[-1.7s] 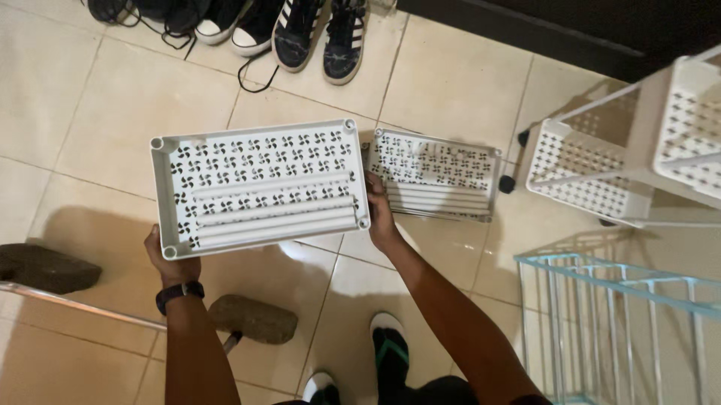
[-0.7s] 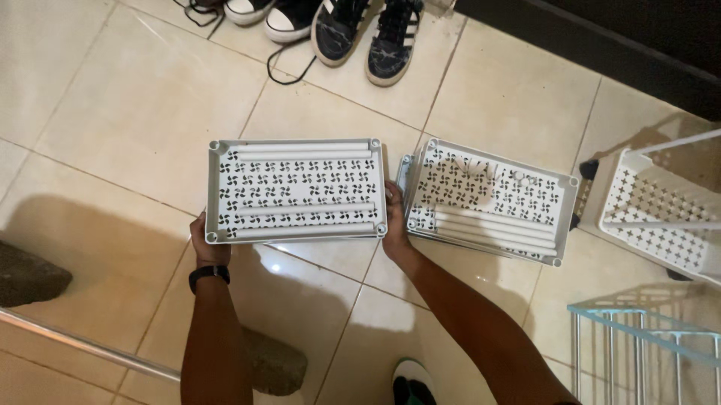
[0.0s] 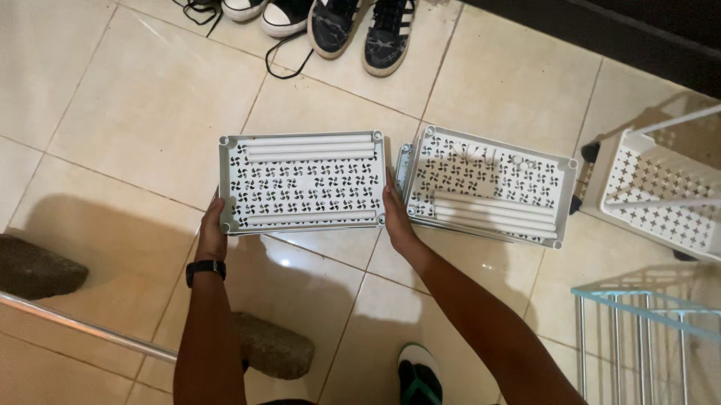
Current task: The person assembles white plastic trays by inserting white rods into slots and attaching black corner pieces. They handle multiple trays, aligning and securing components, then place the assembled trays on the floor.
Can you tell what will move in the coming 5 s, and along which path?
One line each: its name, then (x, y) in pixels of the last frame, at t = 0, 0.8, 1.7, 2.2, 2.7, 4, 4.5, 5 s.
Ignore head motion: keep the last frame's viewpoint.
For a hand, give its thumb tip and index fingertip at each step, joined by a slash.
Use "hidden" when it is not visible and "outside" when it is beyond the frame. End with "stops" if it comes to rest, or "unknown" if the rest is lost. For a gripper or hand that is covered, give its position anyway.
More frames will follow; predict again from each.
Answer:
left hand: (219, 201)/(227, 189) (239, 186)/(199, 132) unknown
right hand: (386, 186)/(387, 170) (411, 189)/(422, 151) unknown

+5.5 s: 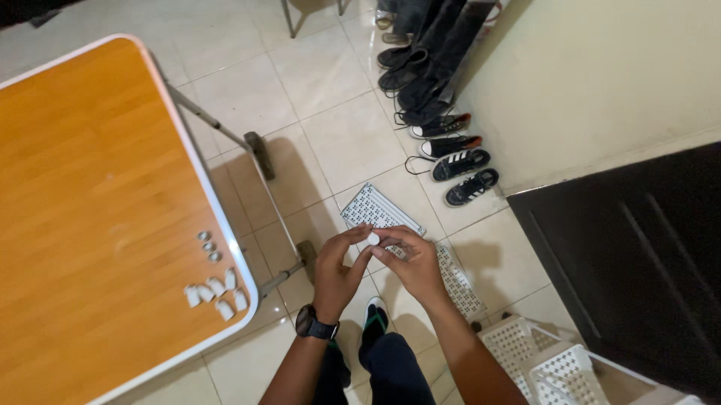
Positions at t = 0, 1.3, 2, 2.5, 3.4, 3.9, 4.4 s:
small round white cap: (373, 239) (392, 233) (395, 234) (392, 238) hidden hidden hidden
left hand: (372, 249)/(368, 234) (387, 236)/(389, 231) (387, 241)/(394, 232) (389, 238)/(393, 224) (257, 374)/(253, 365) (180, 267)/(179, 256) (204, 250)/(200, 239)
right hand: (376, 252)/(376, 234) (391, 238)/(395, 232) (395, 238)/(399, 232) (394, 242)/(399, 236) (309, 276)/(305, 265) (221, 241)/(209, 229) (216, 237)/(206, 226)

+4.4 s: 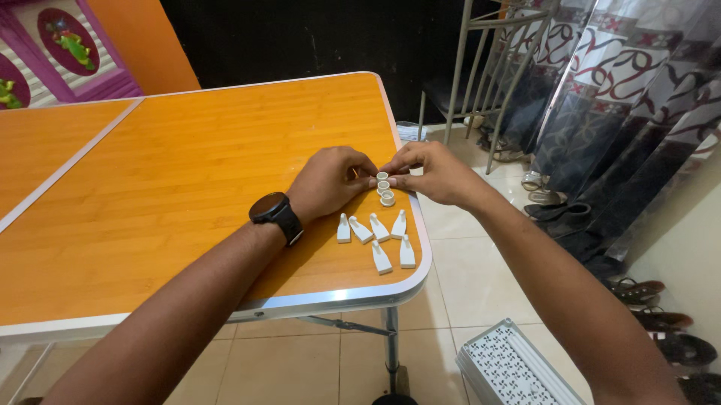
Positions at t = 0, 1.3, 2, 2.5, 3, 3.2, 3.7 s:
small round white cap: (382, 177) (478, 128) (588, 222) (588, 300) (552, 387) (548, 391) (543, 387)
left hand: (373, 185)/(374, 175) (483, 141)/(491, 121) (585, 231)/(592, 211) (587, 300)/(589, 291) (540, 379)/(549, 374) (530, 388)/(543, 384) (526, 396)/(540, 385)
right hand: (389, 184)/(382, 173) (488, 134)/(479, 118) (579, 236)/(585, 214) (587, 313)/(589, 297) (548, 395)/(554, 387) (544, 395)/(553, 391) (540, 394)/(549, 386)

